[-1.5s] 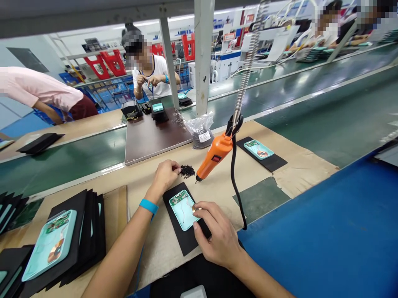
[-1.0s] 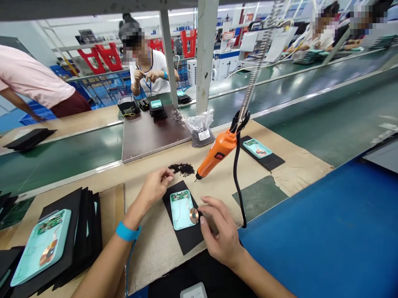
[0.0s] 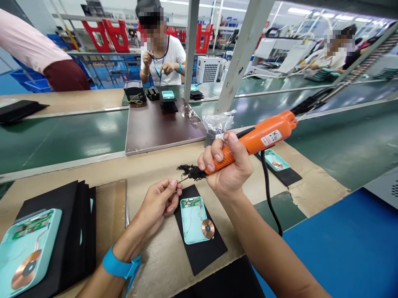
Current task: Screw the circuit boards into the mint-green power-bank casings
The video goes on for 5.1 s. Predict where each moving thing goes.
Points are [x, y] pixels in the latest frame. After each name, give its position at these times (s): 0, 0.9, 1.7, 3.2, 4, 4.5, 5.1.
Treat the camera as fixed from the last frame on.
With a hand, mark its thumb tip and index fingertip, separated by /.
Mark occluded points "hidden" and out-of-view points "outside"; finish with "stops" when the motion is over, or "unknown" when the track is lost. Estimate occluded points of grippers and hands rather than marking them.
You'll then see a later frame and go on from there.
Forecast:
orange electric screwdriver: [250, 143] [255, 148] [248, 155] [224, 153] [226, 157] [218, 153] [249, 139]
left hand: [182, 177]/[181, 192] [186, 179]/[185, 196] [184, 181]/[184, 196] [191, 200]/[188, 202] [190, 200]/[187, 202] [190, 200]/[185, 203] [181, 185]/[180, 187]
right hand: [230, 132]/[228, 142] [233, 138]/[232, 145] [237, 140]/[234, 147] [187, 165]/[199, 162] [183, 168]/[200, 169] [192, 159]/[200, 156] [234, 132]/[235, 139]

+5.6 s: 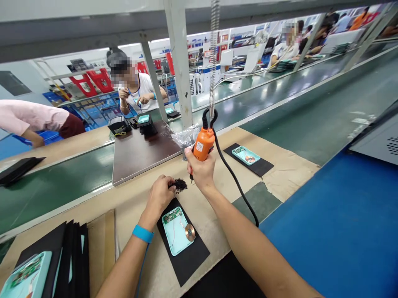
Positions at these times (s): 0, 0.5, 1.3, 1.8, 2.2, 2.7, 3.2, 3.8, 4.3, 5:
orange electric screwdriver: [202, 149] [193, 152] [174, 157] [178, 159] [181, 159] [180, 160] [181, 163] [178, 162] [159, 175] [152, 182]
left hand: [173, 187]/[176, 184] [171, 185]/[171, 188] [157, 203]/[160, 209] [159, 204]/[162, 209] [160, 204]/[163, 210] [159, 204]/[162, 210] [159, 204]/[163, 210] [163, 207]/[166, 209] [171, 218]/[169, 214] [168, 218]/[170, 202]

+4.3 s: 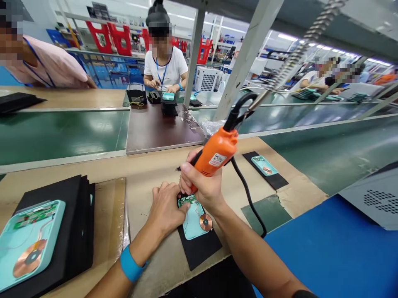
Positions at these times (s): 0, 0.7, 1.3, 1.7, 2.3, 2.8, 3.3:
orange electric screwdriver: [212, 157] [200, 162] [193, 160] [188, 160] [238, 160] [243, 169] [241, 171]
mint-green casing with circuit board: [193, 216] [194, 218] [194, 218] [194, 217] [194, 217] [194, 218] [200, 233]
black foam pad: [197, 229] [197, 229] [197, 229] [197, 229] [197, 229] [200, 233] [218, 249]
left hand: [184, 203]/[184, 199] [181, 202]/[187, 188] [182, 202]/[187, 187] [182, 202]/[187, 183] [184, 203]/[183, 202] [185, 202]/[182, 194] [193, 199]/[189, 186]
right hand: [182, 163]/[190, 162] [165, 173]/[179, 173] [158, 176]/[177, 173] [154, 178]/[174, 176] [203, 162]/[211, 157] [227, 186]/[243, 177] [199, 227]/[199, 207]

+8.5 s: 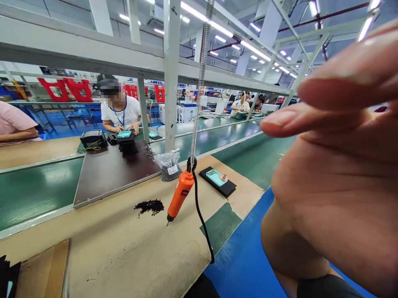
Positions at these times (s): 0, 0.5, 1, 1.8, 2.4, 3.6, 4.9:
mint-green casing with circuit board: hidden hidden outside outside [145, 268] [144, 263] [144, 263]
black foam pad: hidden hidden outside outside [145, 265] stops

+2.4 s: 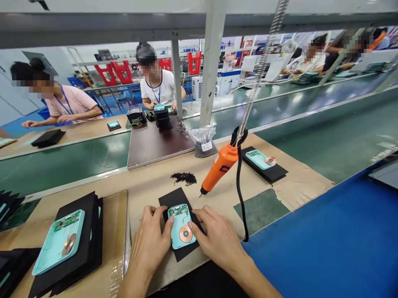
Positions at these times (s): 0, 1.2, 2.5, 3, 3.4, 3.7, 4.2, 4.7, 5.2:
orange electric screwdriver: [219, 169] [219, 169] [215, 169] [184, 149] [187, 150] [186, 152] [173, 154] [173, 159] [172, 163]
left hand: [169, 214]/[168, 209] [185, 181]/[188, 173] [170, 186]/[166, 197] [162, 181]/[166, 196] [166, 182]/[168, 197] [166, 183]/[168, 198] [178, 206]/[178, 201] [179, 206]/[179, 205] [178, 208]/[180, 205]
right hand: [193, 221]/[190, 212] [206, 218]/[198, 215] [202, 165]/[206, 161] [190, 142]/[190, 147] [189, 146]/[192, 151] [186, 147]/[191, 152] [168, 161]/[179, 160] [165, 167]/[176, 168] [160, 176]/[175, 175]

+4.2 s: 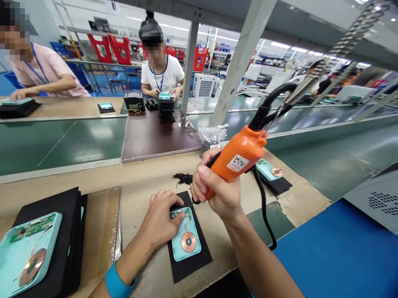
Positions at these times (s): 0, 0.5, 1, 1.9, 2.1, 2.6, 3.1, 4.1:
orange electric screwdriver: [231, 161] [216, 166] [213, 168] [226, 164] [232, 162] [216, 158] [212, 157] [243, 173]
left hand: [181, 212]/[183, 207] [183, 213]/[183, 212] [181, 214]/[183, 212] [180, 211]/[182, 211] [182, 208]/[182, 208] [182, 185]/[186, 178] [184, 178]/[186, 179] [178, 204]/[178, 209]
right hand: [197, 165]/[206, 164] [184, 170]/[194, 172] [176, 180]/[192, 181] [201, 169]/[204, 163] [211, 161]/[217, 158] [208, 158]/[214, 166] [208, 160]/[217, 169] [227, 165]/[228, 167]

